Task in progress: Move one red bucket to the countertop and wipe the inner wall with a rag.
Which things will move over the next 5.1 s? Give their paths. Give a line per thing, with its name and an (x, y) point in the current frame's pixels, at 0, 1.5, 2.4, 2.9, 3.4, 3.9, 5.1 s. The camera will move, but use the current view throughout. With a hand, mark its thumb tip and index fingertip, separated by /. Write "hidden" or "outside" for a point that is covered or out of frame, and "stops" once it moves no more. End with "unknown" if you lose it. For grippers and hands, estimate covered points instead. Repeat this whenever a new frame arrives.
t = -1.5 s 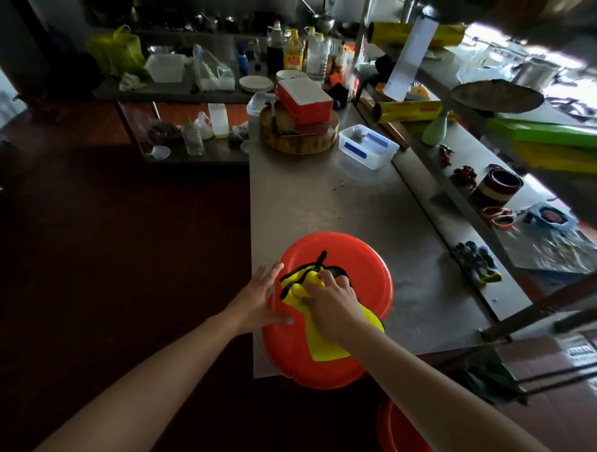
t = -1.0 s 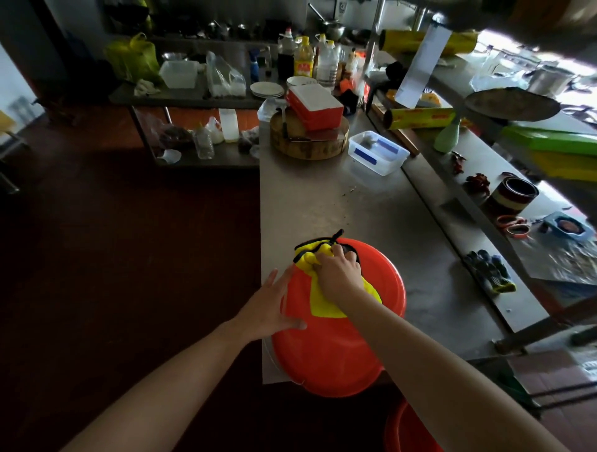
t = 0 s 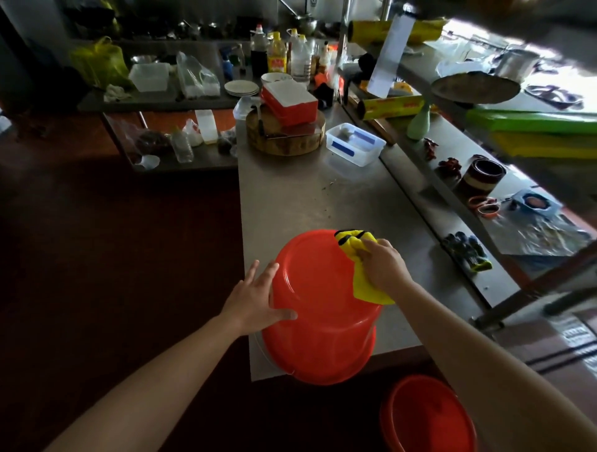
red plastic bucket: (324, 306) (323, 302) (320, 304) (322, 302) (319, 290) stops
yellow rag with black trim: (363, 267) (287, 295) (332, 241) (353, 241) (418, 279) (467, 331) (423, 303)
left hand: (300, 315)/(273, 259) (261, 320)/(272, 302) (279, 266)/(276, 246) (296, 248)/(301, 234) (422, 295)/(417, 297) (450, 326)/(462, 318) (401, 323)/(408, 315)
right hand: (359, 249)/(360, 248) (271, 288)/(265, 268) (327, 229)/(326, 225) (349, 219)/(348, 217) (426, 254)/(423, 253) (482, 317)/(490, 297) (450, 328)/(440, 311)

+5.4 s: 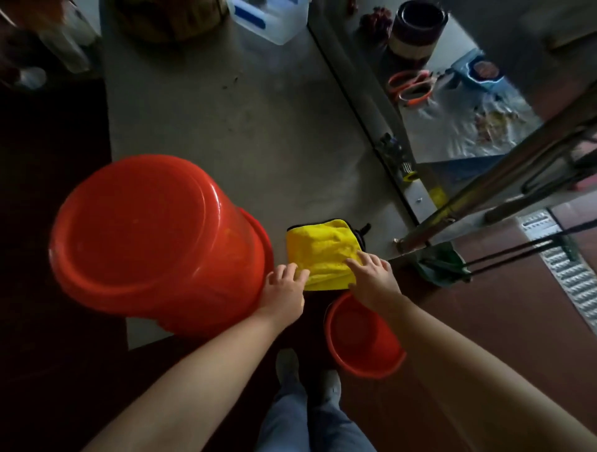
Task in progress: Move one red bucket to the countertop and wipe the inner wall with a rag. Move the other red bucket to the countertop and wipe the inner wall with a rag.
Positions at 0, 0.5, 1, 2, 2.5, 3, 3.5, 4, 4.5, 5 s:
red plastic bucket: (160, 244) (160, 244) (184, 259) (159, 241) (164, 299) (184, 324) (189, 344) (193, 367) (191, 419) (249, 437)
left hand: (299, 298)/(305, 272) (255, 252)/(252, 228) (112, 254)/(93, 214) (51, 288)/outside outside/(23, 294) (88, 320)/(55, 281) (117, 338)/(75, 264) (115, 387)/(101, 321) (71, 409)/(67, 341) outside/(129, 435)
right hand: (350, 285)/(345, 259) (302, 242)/(298, 208) (175, 240)/(197, 186) (141, 249)/(188, 195) (114, 286)/(163, 248) (104, 335)/(151, 257) (123, 366)/(131, 286) (185, 271)/(215, 241) (132, 326)/(131, 339) outside

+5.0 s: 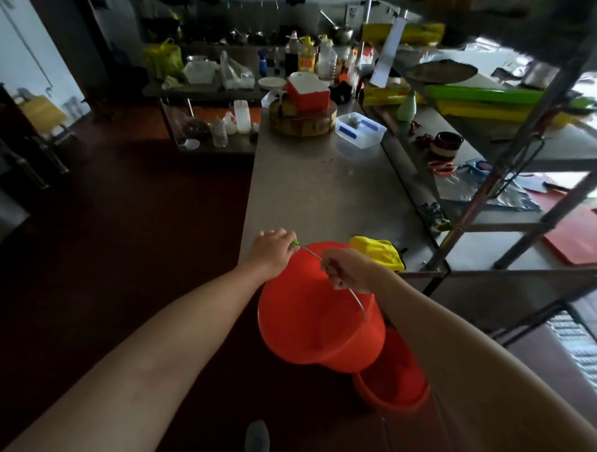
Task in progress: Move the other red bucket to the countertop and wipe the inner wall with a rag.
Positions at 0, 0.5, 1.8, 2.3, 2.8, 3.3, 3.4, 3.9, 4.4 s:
red plastic bucket: (319, 309) (316, 348) (300, 360) stops
left hand: (297, 245)/(291, 243) (310, 305)/(309, 304) (297, 349)/(299, 348) (309, 347)/(309, 348) (303, 377)/(303, 375) (320, 371)/(320, 364) (326, 369)/(326, 362) (368, 365)/(364, 358) (381, 348)/(377, 354)
right hand: (324, 263)/(327, 269) (338, 311)/(337, 315) (317, 353)/(313, 354) (321, 353)/(317, 353) (326, 380)/(324, 379) (347, 369)/(343, 368) (356, 373)/(352, 368) (407, 373)/(411, 374) (457, 373)/(440, 378)

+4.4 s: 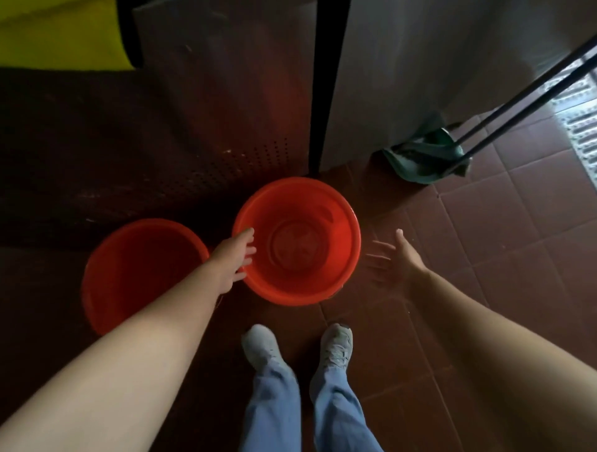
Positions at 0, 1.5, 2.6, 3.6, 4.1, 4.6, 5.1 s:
red plastic bucket: (297, 240) (318, 244) hidden hidden hidden hidden hidden
left hand: (252, 231)/(254, 239) (227, 196)/(247, 220) unknown
right hand: (397, 230)/(367, 246) (427, 212)/(395, 234) unknown

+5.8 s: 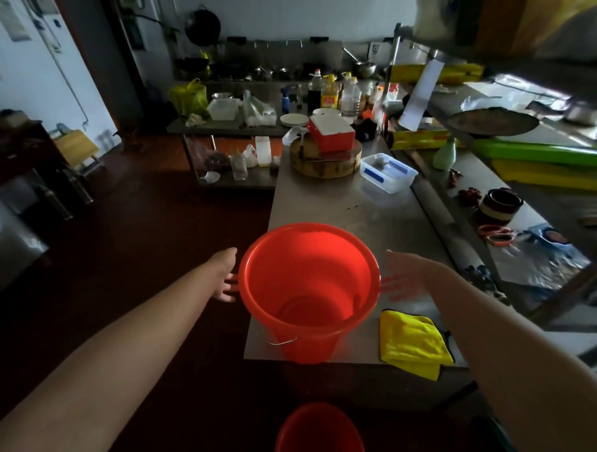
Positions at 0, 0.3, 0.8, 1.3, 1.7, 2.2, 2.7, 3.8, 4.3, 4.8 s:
left hand: (236, 251)/(234, 265) (238, 242)/(236, 256) (245, 255)/(249, 266) (247, 246)/(253, 252) (252, 256)/(253, 268) (275, 232)/(272, 233) (331, 223)/(331, 225) (416, 347)/(411, 345) (397, 356)/(403, 354) (393, 363)/(401, 360)
right hand: (385, 253)/(379, 275) (385, 251)/(379, 269) (386, 257)/(377, 276) (386, 272)/(382, 286) (380, 263)/(374, 274) (393, 274)/(385, 293) (430, 271)/(422, 289) (452, 365)/(447, 372) (427, 375)/(426, 374) (439, 347)/(432, 358)

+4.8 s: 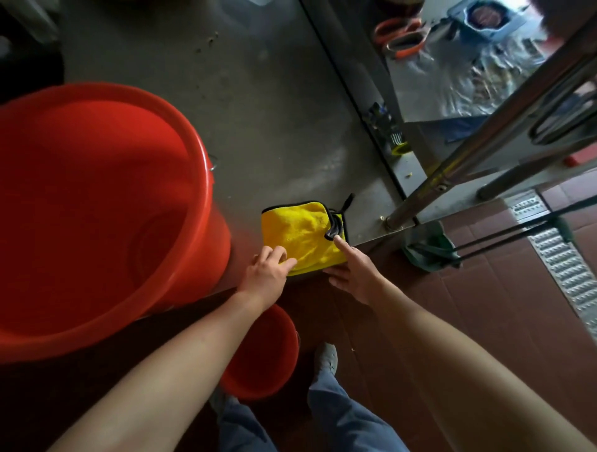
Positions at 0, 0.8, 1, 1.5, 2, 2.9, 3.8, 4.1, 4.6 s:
red plastic bucket: (107, 219) (107, 219) (107, 219) (126, 218) (131, 192) (167, 228) (168, 236) (182, 245) (188, 250)
yellow rag with black trim: (303, 236) (317, 172) (279, 117) (77, 187) (110, 191) (165, 306) (152, 290) (201, 262) (166, 297)
left hand: (283, 272)/(293, 263) (239, 204)/(244, 186) (93, 191)/(118, 147) outside/(20, 324) (4, 348)/(25, 334) (26, 416)/(30, 370) (53, 414)/(60, 378) (52, 417)/(58, 387) (83, 423)/(85, 392)
right hand: (333, 237)/(330, 248) (333, 138)/(337, 138) (282, 34)/(292, 27) outside (63, 160)/(69, 149) (134, 317)/(174, 288) (120, 309)/(143, 279) (177, 287)/(191, 259) (146, 312)/(162, 288)

